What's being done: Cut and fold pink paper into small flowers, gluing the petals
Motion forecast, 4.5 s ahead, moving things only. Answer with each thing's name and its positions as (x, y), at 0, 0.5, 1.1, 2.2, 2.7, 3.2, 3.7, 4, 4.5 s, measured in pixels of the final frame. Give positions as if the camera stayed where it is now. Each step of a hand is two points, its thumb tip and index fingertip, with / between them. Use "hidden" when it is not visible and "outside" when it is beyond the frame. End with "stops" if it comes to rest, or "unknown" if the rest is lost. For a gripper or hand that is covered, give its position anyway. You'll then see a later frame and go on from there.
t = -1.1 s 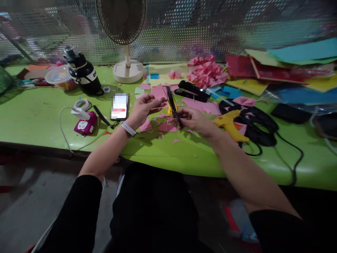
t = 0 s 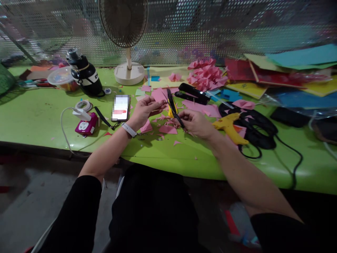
black-handled scissors: (176, 115) (174, 115) (174, 115) (175, 115) (173, 117) (172, 118) (171, 118) (177, 110) (186, 114)
rectangular pink paper piece: (163, 106) (159, 102) (160, 102) (162, 104) (159, 107) (158, 108) (156, 110) (153, 109) (150, 106)
tiny pink paper strip: hidden hidden hidden hidden hidden hidden hidden (162, 103) (155, 95)
left hand: (163, 102)/(155, 104) (159, 96)/(154, 104) (160, 97)/(154, 105) (164, 99)/(155, 107) (156, 94)/(159, 95) (155, 98)/(159, 98) (160, 102)/(160, 100) (156, 100)/(157, 99) (155, 97)/(156, 94)
right hand: (170, 122)/(176, 121) (170, 121)/(175, 122) (169, 122)/(173, 123) (170, 120)/(173, 122) (167, 122)/(173, 125) (166, 123)/(171, 125) (164, 122)/(172, 125) (176, 112)/(178, 117) (187, 118)/(193, 121)

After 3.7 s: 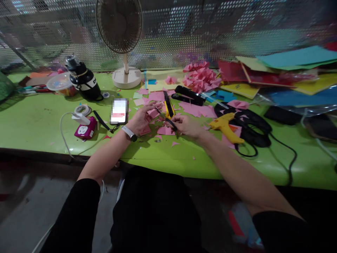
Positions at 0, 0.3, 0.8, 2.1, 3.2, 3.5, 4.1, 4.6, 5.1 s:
black-handled scissors: (168, 120) (173, 112) (183, 115) hidden (182, 117) (182, 117) hidden hidden hidden
rectangular pink paper piece: (153, 112) (151, 112) (147, 109) (151, 119) stops
tiny pink paper strip: hidden (159, 105) (152, 98) (151, 95) (154, 104) (154, 104) (159, 106) (162, 108) (162, 109)
left hand: (157, 104)/(157, 103) (153, 103)/(154, 101) (152, 100)/(153, 97) (152, 97)/(154, 96) (155, 103)/(156, 106) (154, 103)/(156, 106) (157, 105)/(158, 107) (162, 111)/(162, 107) (162, 109)/(161, 108)
right hand: (162, 124)/(169, 127) (173, 114)/(175, 119) (184, 120)/(190, 122) (164, 111)/(162, 112) (189, 104)/(192, 104) unknown

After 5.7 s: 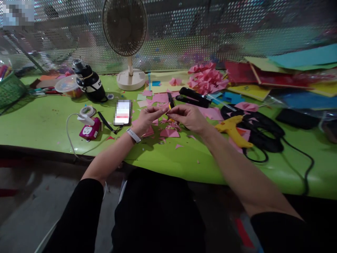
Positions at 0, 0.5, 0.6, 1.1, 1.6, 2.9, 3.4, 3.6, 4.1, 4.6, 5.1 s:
thin wooden toothpick: (170, 109) (173, 103) (173, 104) (173, 106) hidden hidden hidden hidden hidden hidden hidden

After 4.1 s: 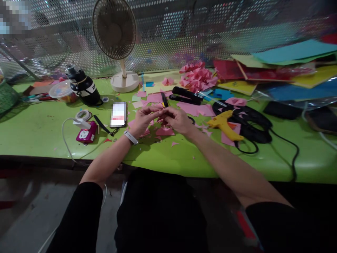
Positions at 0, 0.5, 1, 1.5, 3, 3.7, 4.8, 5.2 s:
tiny pink paper strip: (162, 112) (163, 112) (164, 113) (158, 103) (164, 111) (156, 107) (162, 111) (163, 111)
left hand: (163, 113)/(160, 112) (164, 113)/(162, 112) (165, 114)/(161, 114) (158, 108)/(155, 107) (165, 112)/(166, 115) (156, 107)/(156, 110) (162, 111)/(160, 112) (162, 112)/(160, 113)
right hand: (159, 116)/(158, 116) (159, 117)/(159, 116) (158, 119)/(161, 118) (163, 114)/(166, 113) (169, 104)/(171, 110) (172, 109)/(166, 98) (163, 113)/(163, 115) (163, 113)/(163, 116)

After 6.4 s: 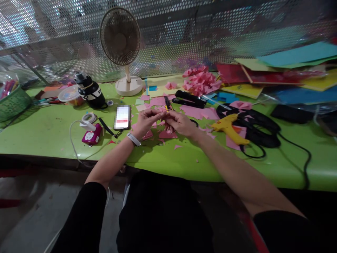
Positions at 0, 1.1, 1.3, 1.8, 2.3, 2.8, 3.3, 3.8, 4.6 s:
thin wooden toothpick: hidden hidden hidden hidden hidden hidden (167, 114) (183, 104) (188, 103)
right hand: (162, 119)/(162, 120) (162, 118)/(161, 118) (163, 118)/(161, 118) (163, 117)/(162, 117) (162, 119)/(164, 117) (162, 118)/(162, 118) (165, 117)/(166, 118) (183, 109)/(184, 109) (187, 105)/(186, 107)

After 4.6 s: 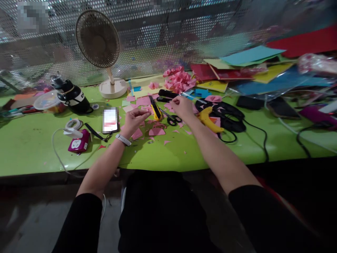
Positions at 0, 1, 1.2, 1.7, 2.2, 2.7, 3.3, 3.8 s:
left hand: (150, 115)/(149, 114) (153, 118)/(151, 118) (153, 119)/(152, 118) (150, 116)/(148, 115) (143, 115)/(142, 116) (143, 120)/(136, 116) (137, 115)/(132, 115) (130, 130)/(128, 124)
right hand: (170, 103)/(170, 105) (156, 118)/(150, 118) (156, 119)/(151, 118) (154, 117)/(152, 118) (151, 116)/(151, 116) (175, 102)/(173, 102) (158, 139)/(166, 133) (164, 125)/(167, 123)

